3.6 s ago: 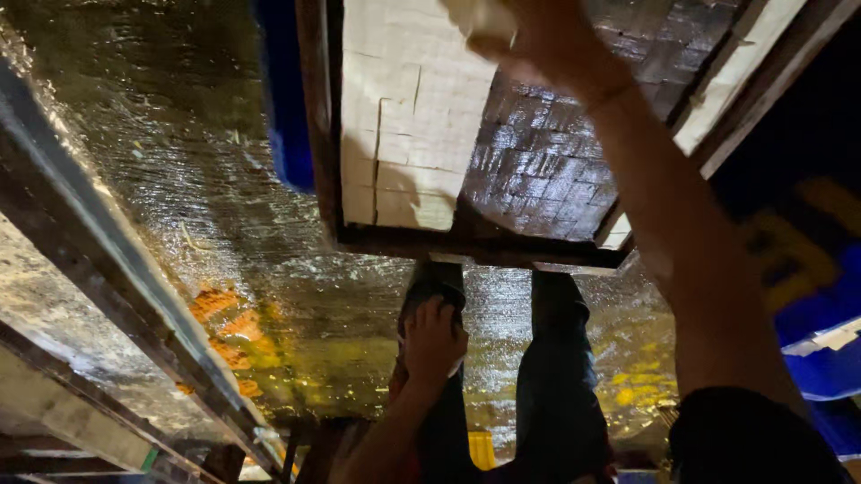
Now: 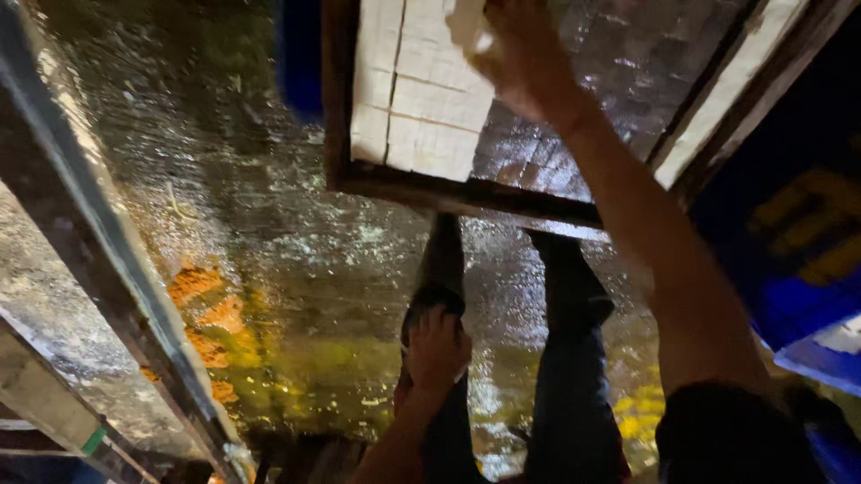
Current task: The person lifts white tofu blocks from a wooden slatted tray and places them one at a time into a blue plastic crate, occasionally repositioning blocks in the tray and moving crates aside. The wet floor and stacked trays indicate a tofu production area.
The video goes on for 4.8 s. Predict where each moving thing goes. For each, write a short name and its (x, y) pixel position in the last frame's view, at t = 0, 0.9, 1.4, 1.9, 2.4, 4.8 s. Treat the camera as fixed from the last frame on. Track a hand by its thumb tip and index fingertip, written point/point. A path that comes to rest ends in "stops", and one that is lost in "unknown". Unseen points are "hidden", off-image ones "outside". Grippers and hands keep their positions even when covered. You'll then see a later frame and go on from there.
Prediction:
white tofu blocks: (470, 30) outside hidden hidden hidden hidden
left hand: (461, 333)/(452, 317) (457, 320)/(447, 304) (472, 332)/(460, 311) (462, 334)/(452, 318) (454, 340)/(444, 323) (442, 295)/(433, 275)
right hand: (467, 65)/outside outside unknown

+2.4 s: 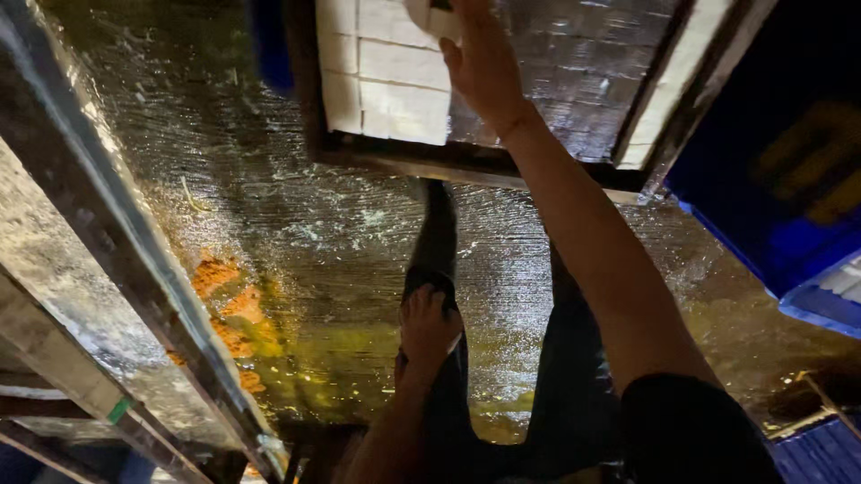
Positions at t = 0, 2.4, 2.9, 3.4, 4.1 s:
left hand: (451, 309)/(440, 294) (432, 262)/(423, 243) (433, 258)/(425, 239) (434, 263)/(427, 244) (431, 269)/(423, 246)

